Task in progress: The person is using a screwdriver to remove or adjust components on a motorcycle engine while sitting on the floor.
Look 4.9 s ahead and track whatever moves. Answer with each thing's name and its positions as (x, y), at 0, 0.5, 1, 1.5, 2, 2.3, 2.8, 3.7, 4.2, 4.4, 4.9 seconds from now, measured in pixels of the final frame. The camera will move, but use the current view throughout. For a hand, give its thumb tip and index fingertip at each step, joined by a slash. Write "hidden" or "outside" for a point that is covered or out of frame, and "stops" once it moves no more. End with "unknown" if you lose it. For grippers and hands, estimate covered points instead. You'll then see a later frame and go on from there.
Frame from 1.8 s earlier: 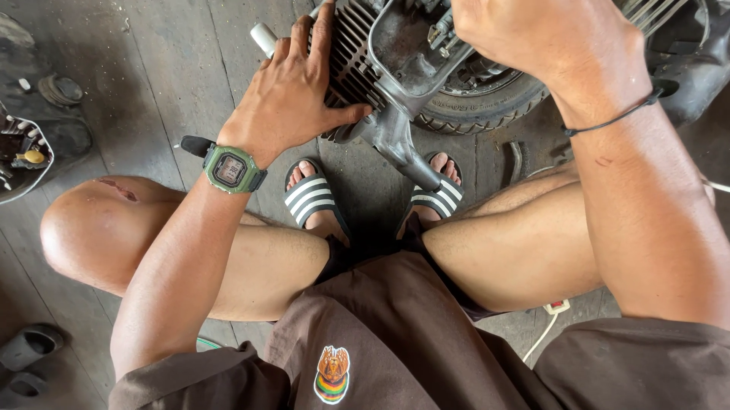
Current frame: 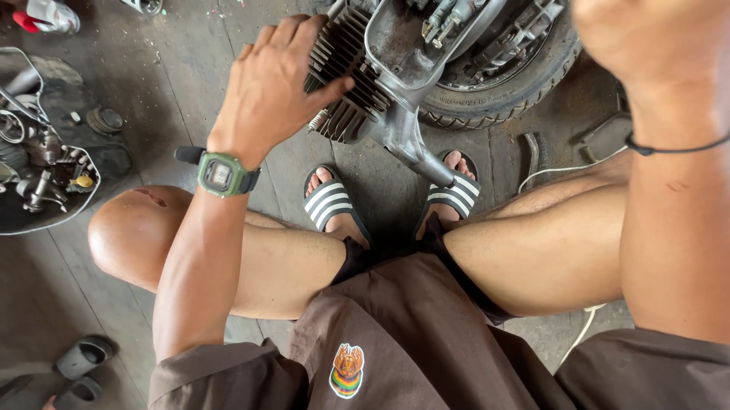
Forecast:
red and yellow screwdriver: hidden hidden outside outside outside outside (456, 60) outside outside outside outside
left hand: (344, 79)/(316, 12) (362, 60)/(334, 24) (371, 76)/(341, 32) (374, 80)/(341, 40) (381, 78)/(345, 46) (380, 79)/(346, 50) (382, 81)/(345, 51) (384, 74)/(346, 48) (378, 76)/(341, 46) (377, 78)/(340, 45) (356, 68)/(336, 34)

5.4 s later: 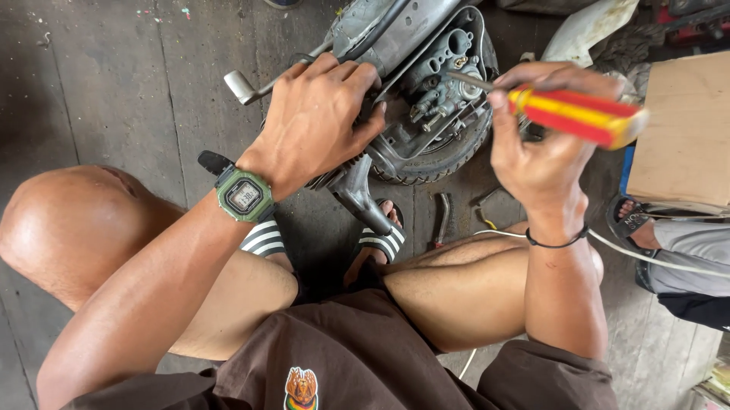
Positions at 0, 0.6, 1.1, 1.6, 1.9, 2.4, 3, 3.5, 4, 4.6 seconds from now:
red and yellow screwdriver: (534, 104) (511, 87) (503, 104) (481, 109) (537, 58) (544, 90) (508, 93) (486, 68) (533, 94) (472, 123)
left hand: (373, 104)/(360, 84) (375, 103)/(360, 87) (380, 97)/(361, 95) (380, 103)/(362, 97) (376, 97)/(355, 99) (373, 89)/(356, 97) stops
right hand: (498, 82)/(547, 77) (481, 72)/(519, 61) (475, 86)/(502, 85) (453, 90)/(472, 96) (499, 55)/(538, 27) (513, 76)/(555, 60) (470, 79)/(504, 81) (450, 61)/(485, 57) (496, 78)/(547, 65) (447, 101)/(471, 104)

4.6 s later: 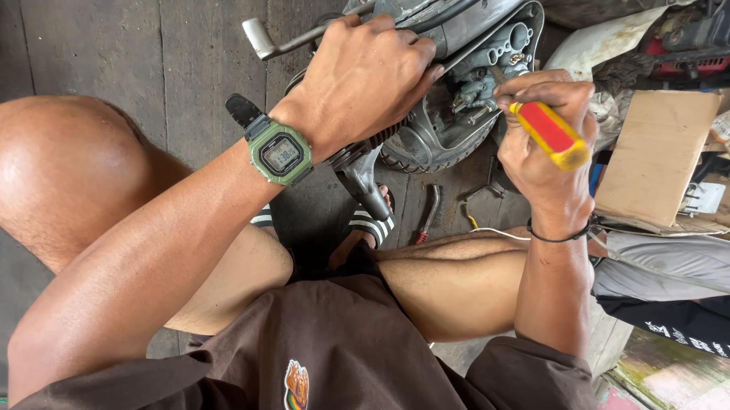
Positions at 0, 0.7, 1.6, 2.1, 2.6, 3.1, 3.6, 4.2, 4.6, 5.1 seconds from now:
red and yellow screwdriver: (527, 116) (607, 82) (600, 69) (584, 96) (520, 110) (616, 107) (534, 111) (634, 111) (639, 144) (527, 185)
left hand: (431, 63)/(404, 64) (427, 63)/(402, 66) (424, 63)/(400, 66) (427, 66)/(403, 69) (430, 61)/(405, 65) (425, 59)/(402, 63) (427, 59)/(404, 61) (434, 61)/(430, 54) (414, 66)/(415, 46) (405, 97)/(400, 27)
right hand: (501, 89)/(533, 95) (574, 65)/(617, 54) (566, 57)/(605, 45) (555, 75)/(596, 72) (496, 85)/(520, 84) (581, 90)/(636, 76) (493, 99)/(536, 90) (603, 98)/(654, 89) (622, 130)/(660, 128) (518, 184)/(522, 176)

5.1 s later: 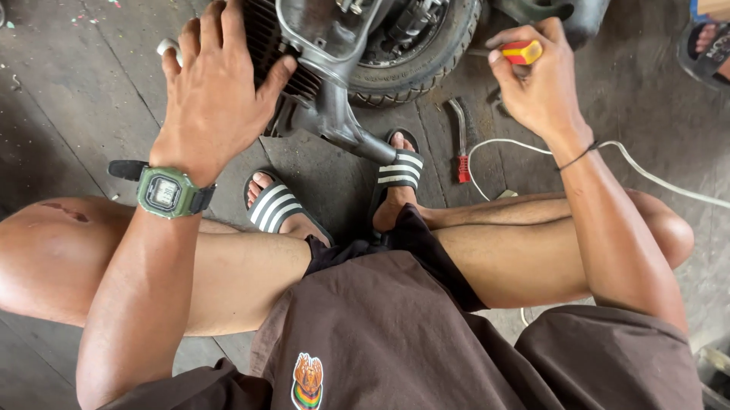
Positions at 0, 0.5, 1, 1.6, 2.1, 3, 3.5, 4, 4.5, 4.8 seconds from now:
red and yellow screwdriver: (508, 52) (470, 89) (481, 119) (482, 112) (550, 50) (454, 100) (438, 94) stops
left hand: (285, 62)/(228, 2) (291, 81)/outside (290, 83)/(227, 0) (292, 83)/outside (291, 80)/outside (471, 96)/(494, 57) (438, 36)/(435, 6) (441, 36)/(439, 8) (439, 37)/(432, 13) (439, 38)/(434, 12)
right hand: (496, 58)/(495, 47) (471, 98)/(475, 87) (492, 123)/(486, 117) (502, 127)/(480, 103) (561, 67)/(564, 66) (442, 102)/(455, 90) (435, 103)/(439, 82) (433, 106)/(441, 75) (437, 110)/(444, 76) (438, 107)/(439, 85)

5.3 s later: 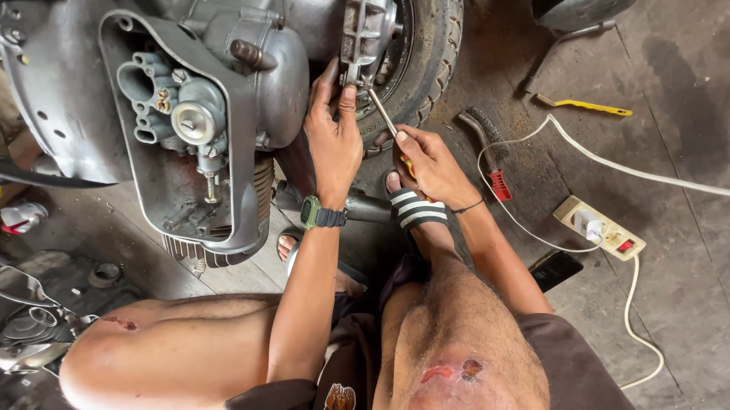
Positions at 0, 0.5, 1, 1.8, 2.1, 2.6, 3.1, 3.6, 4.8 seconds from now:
red and yellow screwdriver: (396, 134) (394, 132) (390, 136) (399, 109) stops
right hand: (398, 135)/(380, 142) (399, 136)/(382, 145) (394, 137)/(378, 150) (410, 124)/(401, 95) (410, 131)/(401, 108) (412, 130)/(402, 104) (411, 131)/(401, 105) (415, 131)/(402, 106) (407, 127)/(402, 105)

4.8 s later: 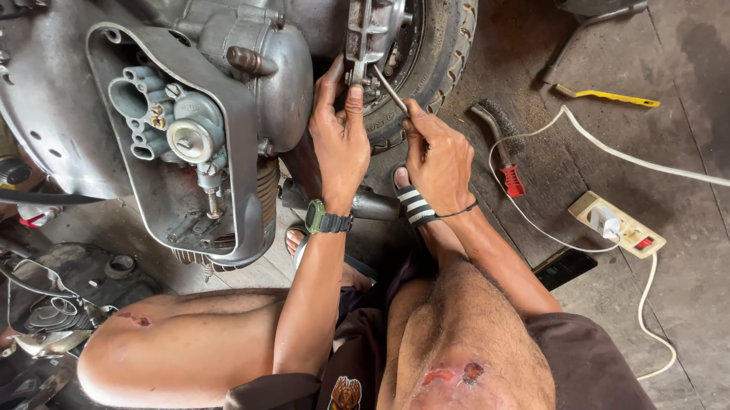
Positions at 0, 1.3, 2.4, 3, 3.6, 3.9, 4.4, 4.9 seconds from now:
red and yellow screwdriver: (406, 110) (397, 118) (386, 105) (380, 98) (377, 96) (377, 92) (375, 94) (377, 101)
left hand: (357, 89)/(345, 59) (356, 88)/(344, 58) (352, 74)/(342, 40) (348, 80)/(336, 47) (339, 80)/(328, 47) stops
right hand: (412, 128)/(407, 105) (401, 127)/(396, 108) (385, 119)/(384, 95) (381, 118)/(379, 88) (379, 119)/(376, 90) (380, 113)/(377, 87) (378, 115)/(373, 95) (377, 116)/(373, 97)

